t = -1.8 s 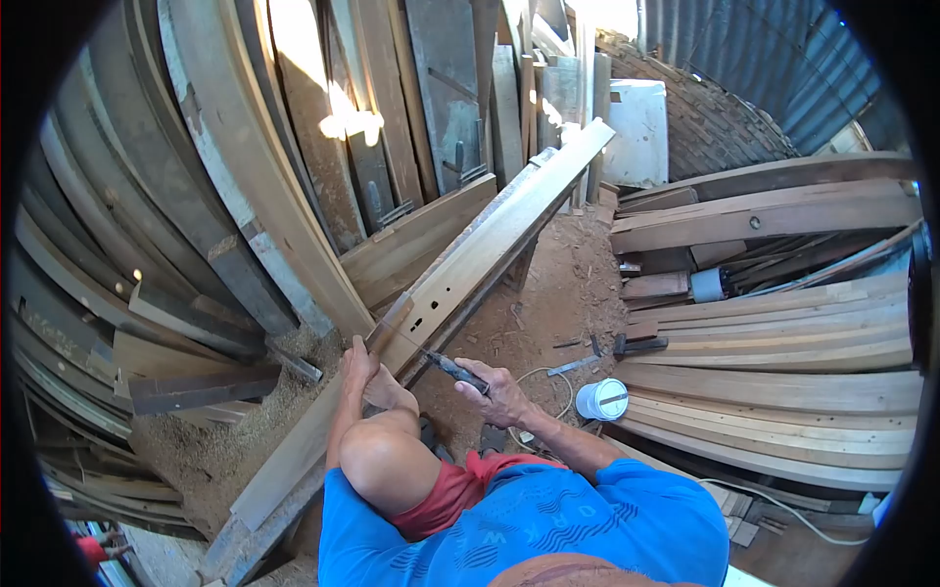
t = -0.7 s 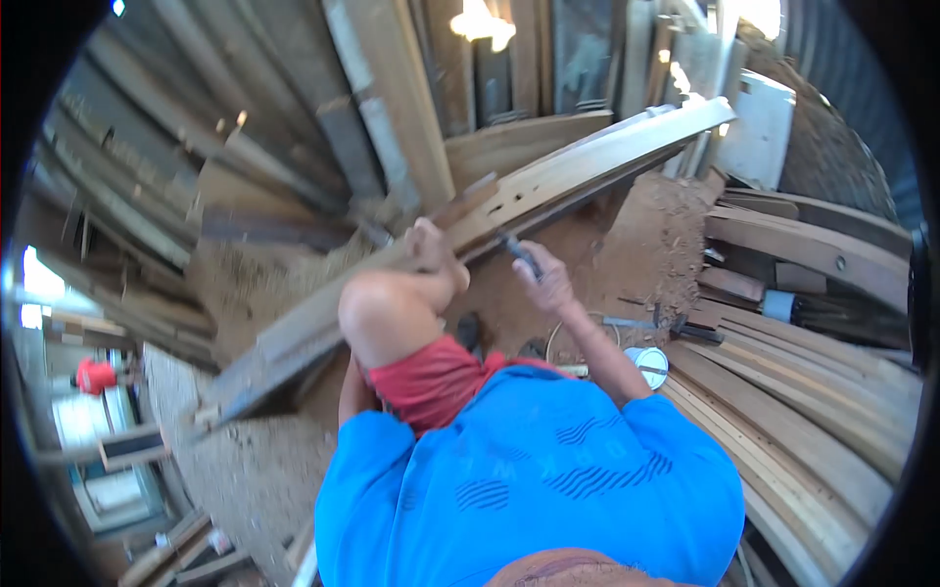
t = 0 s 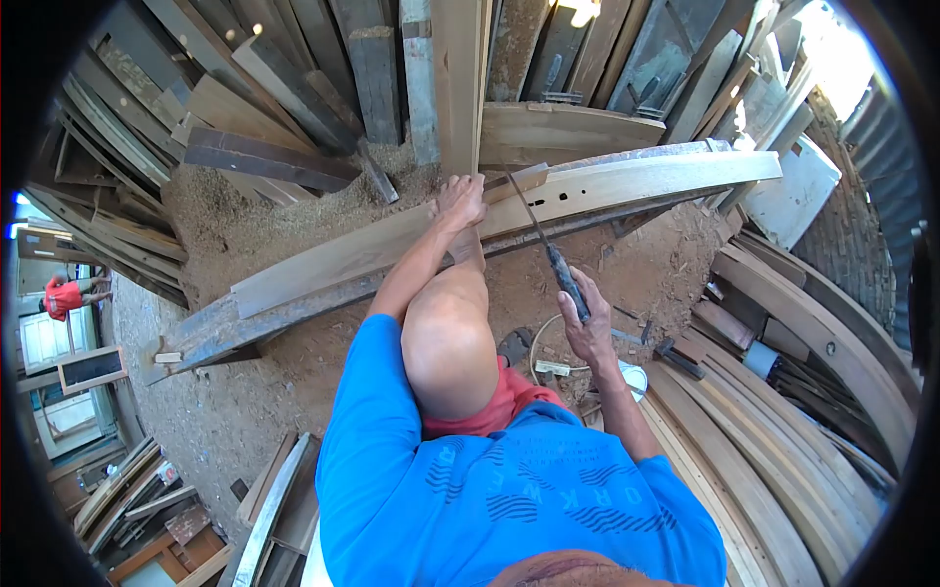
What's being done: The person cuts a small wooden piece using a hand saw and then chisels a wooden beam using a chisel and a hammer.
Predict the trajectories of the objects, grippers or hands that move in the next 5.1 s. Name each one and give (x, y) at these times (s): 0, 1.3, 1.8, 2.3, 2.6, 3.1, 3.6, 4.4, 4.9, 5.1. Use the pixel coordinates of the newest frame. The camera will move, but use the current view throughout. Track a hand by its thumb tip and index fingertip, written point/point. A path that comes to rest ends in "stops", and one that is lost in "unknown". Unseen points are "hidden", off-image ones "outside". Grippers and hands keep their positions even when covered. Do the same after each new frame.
hand saw with black handle: (549, 248) (523, 217) (511, 201) (501, 186) (516, 214) (519, 224) (522, 231) (485, 157) (489, 166) (487, 157)
small notched wooden piece: (514, 183) (511, 184) (514, 182) (513, 182) (512, 181) (513, 183) (512, 182) (520, 177) (518, 179) (491, 187)
right hand: (562, 295)/(575, 270) (556, 266)/(562, 243) (540, 241)/(544, 223) (523, 223)/(528, 204) (544, 258)/(550, 234) (547, 272)/(552, 250) (547, 276)/(552, 251) (499, 177)/(504, 164) (511, 201)/(516, 186) (508, 179)/(512, 166)

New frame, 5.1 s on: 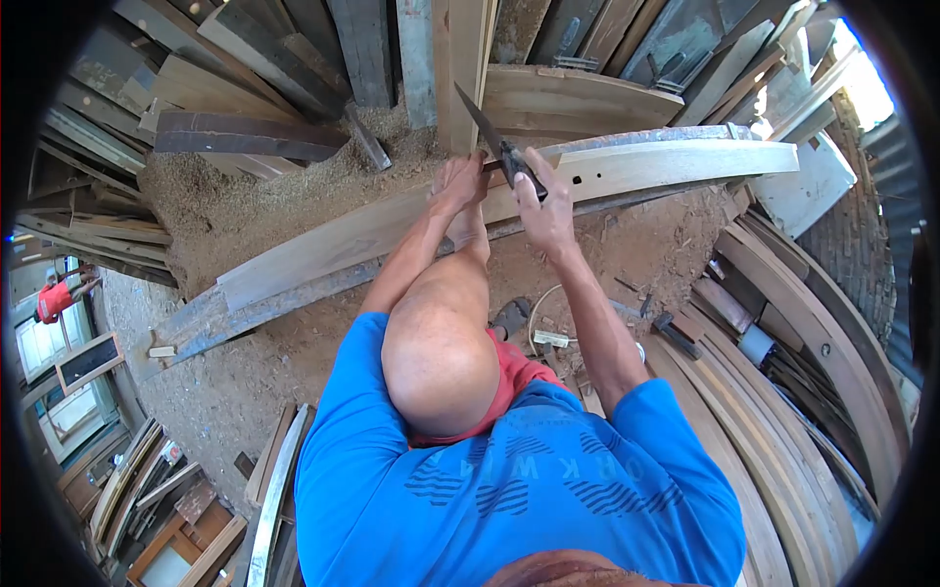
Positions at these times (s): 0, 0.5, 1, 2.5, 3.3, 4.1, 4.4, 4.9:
hand saw with black handle: (501, 147) (504, 159) (517, 189) (525, 139) (515, 167) (540, 237) (521, 190) (501, 152)
small notched wooden piece: (499, 172) (532, 165) (528, 164) (506, 165) (527, 166) (527, 166) (529, 165) (537, 161)
left hand: (486, 176)/(481, 167) (492, 174)/(481, 171) (486, 179)/(480, 171) (462, 184)/(455, 173) (486, 180)/(479, 171) stops
right hand: (525, 176)/(529, 158) (526, 201)/(528, 179) (543, 243)/(544, 215) (512, 193)/(525, 166) (535, 209)/(536, 185) (569, 292)/(571, 263) (549, 234)/(549, 210) (525, 194)/(526, 172)

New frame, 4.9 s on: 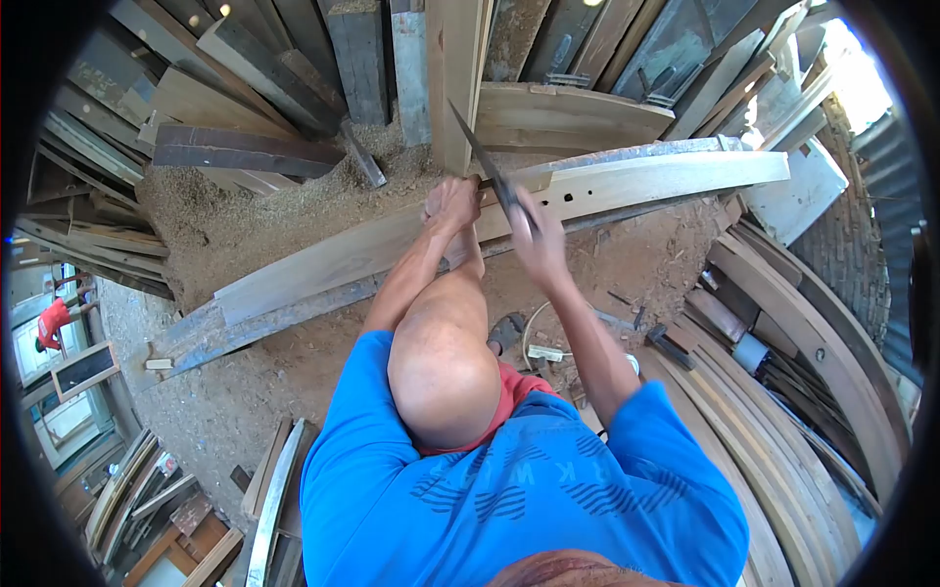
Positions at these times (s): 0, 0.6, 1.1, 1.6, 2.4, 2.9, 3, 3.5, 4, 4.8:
hand saw with black handle: (493, 173) (516, 223) (507, 201) (494, 179) (510, 236) (478, 175) (522, 254) (499, 210) (478, 173) (518, 252)
small notched wooden piece: (529, 181) (521, 183) (522, 183) (513, 168) (509, 177) stops
right hand: (517, 214)/(518, 193) (538, 270)/(541, 243) (523, 232)/(525, 211) (530, 213)/(534, 198) (537, 284)/(536, 256) (504, 212)/(501, 188) (548, 300)/(545, 274) (531, 254)/(531, 230) (508, 212)/(504, 194) (546, 310)/(546, 284)

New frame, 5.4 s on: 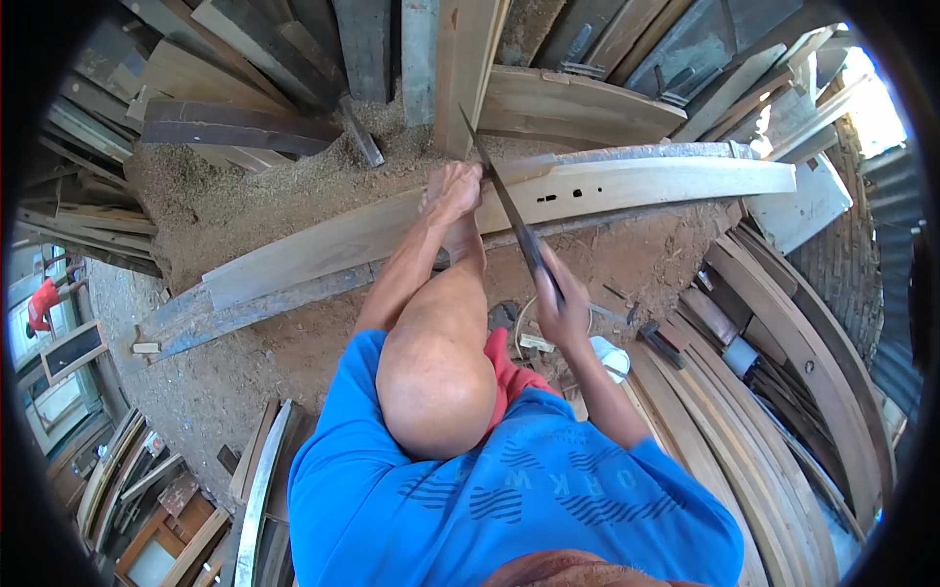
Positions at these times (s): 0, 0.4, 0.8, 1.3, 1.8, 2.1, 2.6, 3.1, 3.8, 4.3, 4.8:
hand saw with black handle: (515, 219) (540, 278) (492, 161) (483, 147) (488, 149) (528, 252) (510, 217) (508, 197) (527, 234) (531, 238) (467, 150)
small notched wooden piece: (523, 169) (522, 170) (529, 166) (539, 166) (530, 162) (521, 174) (504, 166) (505, 166) (508, 167) (507, 168) (505, 151)
left hand: (471, 184)/(473, 177) (473, 188)/(474, 184) (471, 184)/(472, 181) (477, 188)/(478, 183) (476, 183)/(473, 177) (471, 184)/(473, 179) (453, 181)/(454, 173) (496, 152)/(492, 139) (503, 166)/(504, 153) (496, 165)/(499, 151) (487, 158)/(487, 147)
right hand: (544, 274)/(545, 245) (568, 342)/(570, 316) (513, 198)/(514, 177) (504, 169)/(503, 148) (505, 177)/(509, 159) (556, 309)/(561, 281) (536, 272)/(543, 241) (543, 244)/(545, 217) (566, 287)/(565, 261) (571, 302)/(569, 276) (474, 169)/(480, 147)

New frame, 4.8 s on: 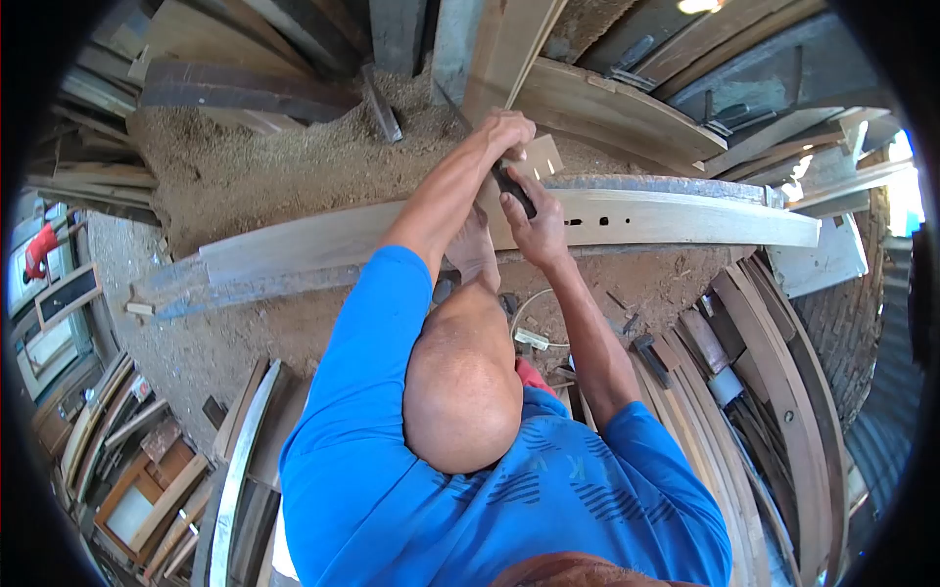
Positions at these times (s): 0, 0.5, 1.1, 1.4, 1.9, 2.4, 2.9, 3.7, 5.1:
hand saw with black handle: (499, 172) (492, 167) (484, 166) (520, 217) (505, 191) (494, 170) (495, 170) (555, 255) (526, 205)
small notched wooden piece: (536, 160) (523, 152) (520, 156) (514, 160) (519, 157) (524, 152) (522, 152) (514, 158) (505, 147)
left hand: (516, 165)/(517, 151) (508, 153)/(509, 140) (509, 163)/(508, 149) (508, 161)/(508, 146) (504, 162)/(506, 148) (507, 156)/(508, 140) (503, 165)/(502, 151) (507, 159)/(500, 144) (493, 158)/(490, 140)
right hand: (503, 196)/(514, 169) (501, 183)/(506, 161) (497, 182)/(494, 164) (557, 254)/(548, 227) (523, 211)/(521, 187) (499, 183)/(496, 163) (508, 193)/(506, 174) (603, 316)/(600, 290) (562, 240)/(553, 216)

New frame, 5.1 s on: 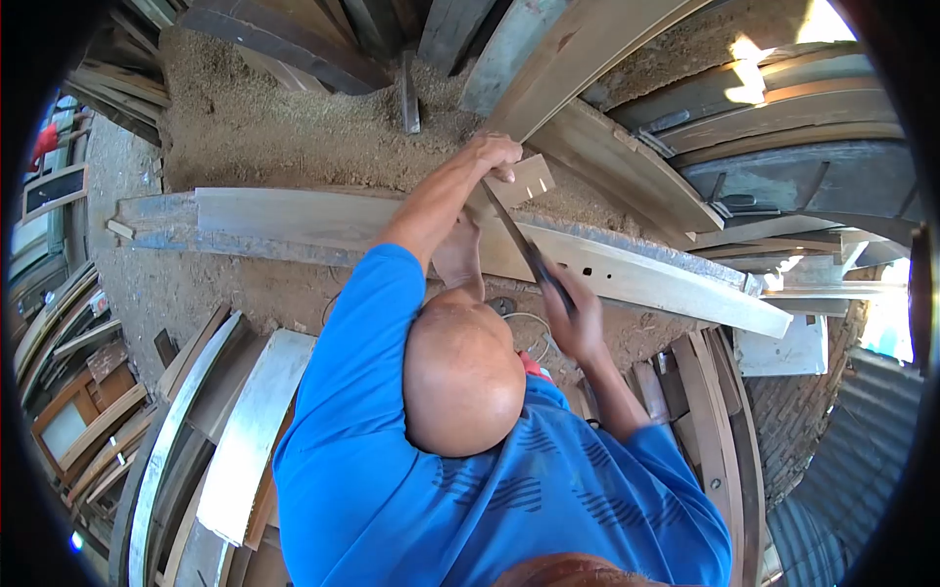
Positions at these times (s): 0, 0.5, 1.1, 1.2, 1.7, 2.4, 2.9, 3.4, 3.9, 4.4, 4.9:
hand saw with black handle: (526, 249) (511, 223) (530, 257) (545, 290) (530, 252) (542, 292) (546, 298) (540, 285) (495, 188) (455, 185) (464, 188)
left hand: (505, 187)/(507, 167) (500, 183)/(507, 162) (506, 185)/(505, 169) (509, 182)/(509, 166) (509, 184)/(507, 168) (507, 184)/(513, 168) (508, 188)/(507, 168) (507, 183)/(508, 170) (498, 146)/(489, 143) (450, 208)/(449, 189) (486, 154)/(480, 140)
right hand: (549, 291)/(547, 266) (526, 247)/(526, 226) (552, 303)/(554, 276) (582, 362)/(584, 336) (555, 292)/(554, 265) (574, 350)/(575, 329) (579, 360)/(581, 339) (571, 352)/(570, 329) (498, 207)/(503, 185) (472, 217)/(479, 191) (477, 207)/(478, 189)

